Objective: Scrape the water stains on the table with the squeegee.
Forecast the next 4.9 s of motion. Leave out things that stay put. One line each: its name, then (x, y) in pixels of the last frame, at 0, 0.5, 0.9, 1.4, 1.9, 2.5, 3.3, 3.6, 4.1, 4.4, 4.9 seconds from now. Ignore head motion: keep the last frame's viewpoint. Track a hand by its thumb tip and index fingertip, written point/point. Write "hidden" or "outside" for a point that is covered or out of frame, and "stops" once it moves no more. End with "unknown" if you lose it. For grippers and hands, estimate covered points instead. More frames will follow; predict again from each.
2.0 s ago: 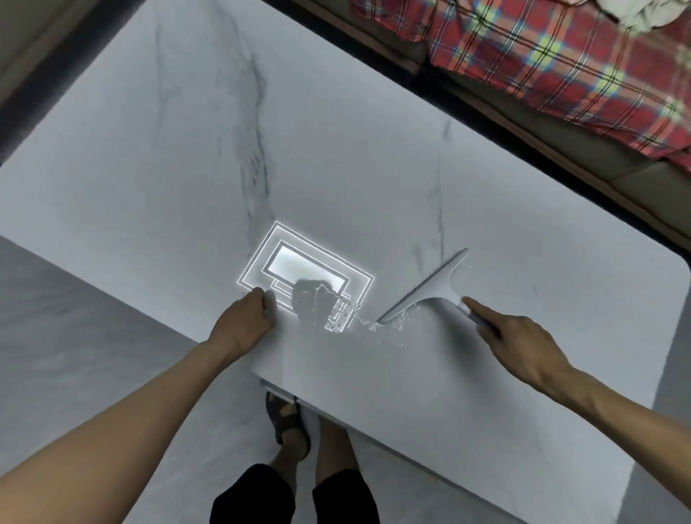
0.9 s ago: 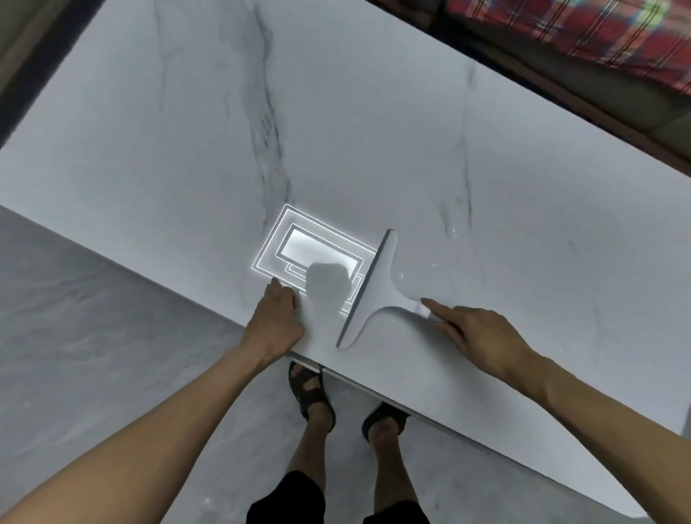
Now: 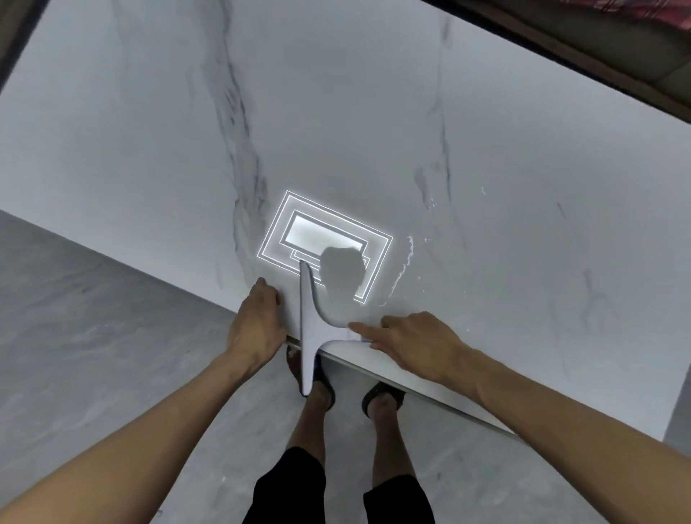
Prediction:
white squeegee with gray handle: (326, 334) (425, 336) (396, 348) (473, 328) (407, 307) (542, 160) (491, 180) (572, 96) (571, 153) (628, 109) (607, 171)
left hand: (265, 322)/(276, 307) (302, 331)/(300, 301) (305, 325)/(302, 303) (301, 322)/(304, 308) (321, 305)/(326, 292) (382, 238)/(380, 232) (379, 203)/(366, 192) (391, 201)/(378, 186) (446, 212)/(439, 201) (460, 213)/(444, 193) (462, 211)/(446, 194)
right hand: (374, 341)/(349, 320) (473, 352)/(447, 330) (450, 344)/(424, 330) (529, 326)/(496, 311) (449, 291)/(424, 284) (596, 172)/(573, 169) (541, 219)/(522, 190) (605, 123)/(594, 113) (601, 198)/(591, 175) (651, 136)/(643, 125) (628, 213)/(624, 190)

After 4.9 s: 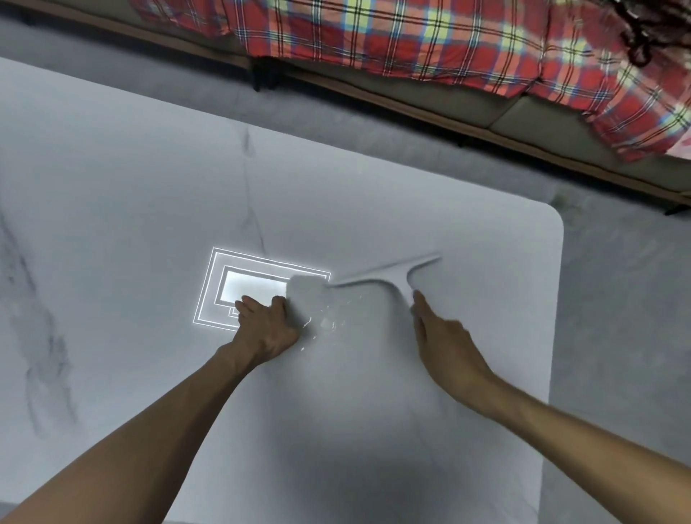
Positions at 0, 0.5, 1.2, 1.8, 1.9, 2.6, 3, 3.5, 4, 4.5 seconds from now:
white squeegee with gray handle: (399, 278) (453, 191) (397, 201) (381, 352) (403, 370) outside (258, 439) (417, 441) outside outside
left hand: (288, 327)/(277, 304) (289, 330)/(277, 309) (219, 404)/(225, 383) (229, 462)/(232, 435) (229, 470)/(235, 445) (139, 487)/(139, 512) (210, 496)/(207, 491) (244, 491)/(249, 469) (131, 516)/(127, 498) outside/(221, 503)
right hand: (420, 322)/(420, 292) (456, 211)/(445, 209) (398, 225)/(399, 212) (430, 393)/(415, 364) (449, 410)/(435, 380) outside (311, 437)/(295, 417) (473, 473)/(455, 437) outside outside/(376, 519)

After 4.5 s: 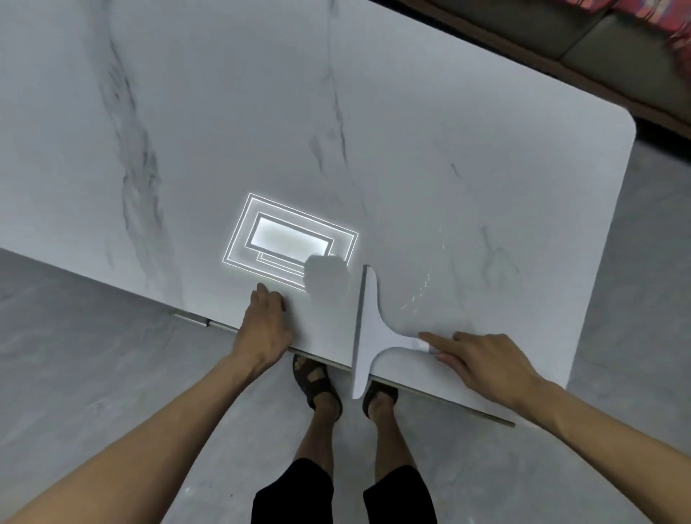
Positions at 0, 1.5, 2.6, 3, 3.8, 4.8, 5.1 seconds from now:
white squeegee with gray handle: (388, 339) (452, 392) (425, 294) (529, 257) (492, 185) (582, 183) (648, 129)
left hand: (274, 329)/(281, 310) (379, 341)/(370, 325) (367, 326)/(363, 309) (406, 288)/(403, 289) (404, 203)/(407, 189) (448, 207)/(441, 192) (446, 224)/(439, 205)
right hand: (438, 353)/(422, 335) (502, 375)/(474, 368) (465, 288)/(445, 281) (581, 262)/(559, 254) (543, 190)/(523, 182) (605, 221)/(595, 200) (658, 137)/(642, 139)

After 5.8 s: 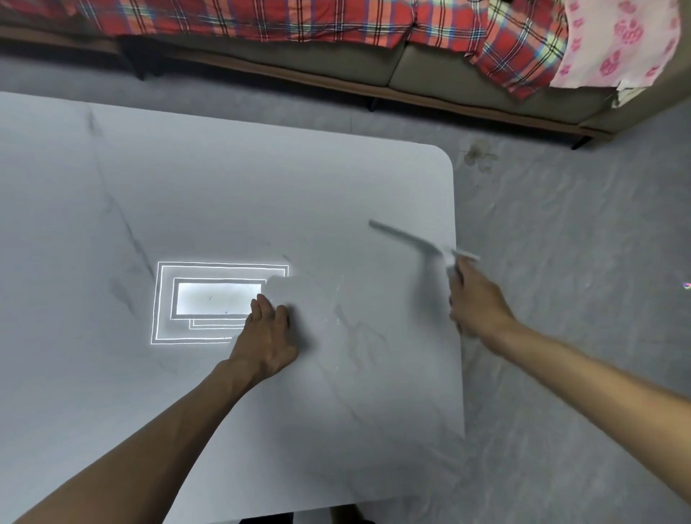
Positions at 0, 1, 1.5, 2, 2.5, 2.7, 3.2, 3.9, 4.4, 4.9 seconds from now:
white squeegee with gray handle: (448, 257) (408, 306) (250, 256) (311, 443) outside outside (316, 441) (394, 371) (409, 338) (429, 435)
left hand: (285, 345)/(280, 322) (266, 449)/(269, 432) (209, 512)/(202, 490) outside outside outside (272, 510)/(270, 488) (314, 487)/(304, 460) (316, 488)/(304, 462) outside/(298, 516)
right hand: (451, 267)/(440, 262) (433, 329)/(421, 302) (258, 289)/(254, 263) (368, 449)/(338, 430) outside (327, 518)/(299, 508) (365, 427)/(337, 415) (439, 380)/(420, 359) (432, 368)/(424, 335) (474, 481)/(472, 467)

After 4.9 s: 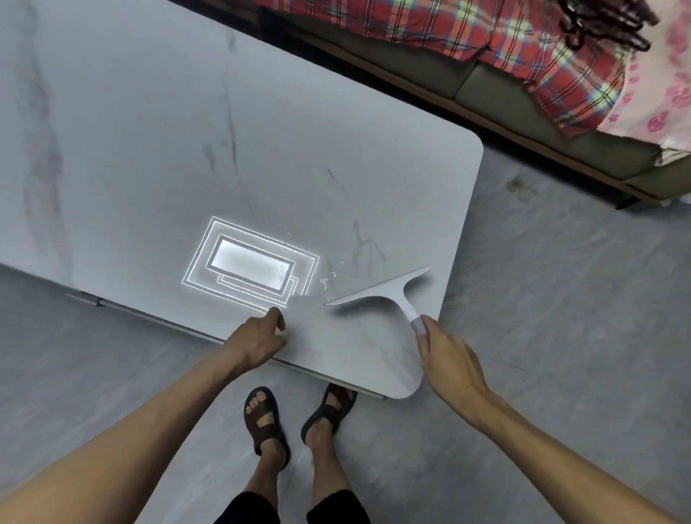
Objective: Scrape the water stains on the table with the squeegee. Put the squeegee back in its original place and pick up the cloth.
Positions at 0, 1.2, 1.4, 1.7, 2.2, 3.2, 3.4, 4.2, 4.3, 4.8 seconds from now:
white squeegee with gray handle: (395, 292) (297, 507) outside outside outside outside outside outside stops

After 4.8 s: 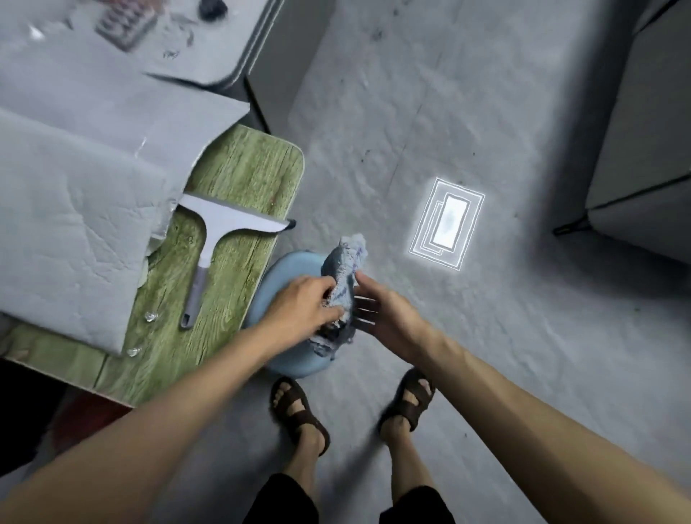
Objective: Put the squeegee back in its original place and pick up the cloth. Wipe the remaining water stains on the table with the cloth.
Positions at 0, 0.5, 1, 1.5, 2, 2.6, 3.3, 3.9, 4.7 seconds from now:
blue-gray cloth: (341, 292) outside outside outside outside outside outside outside outside
left hand: (347, 306)/(340, 297) outside outside outside outside outside outside outside outside

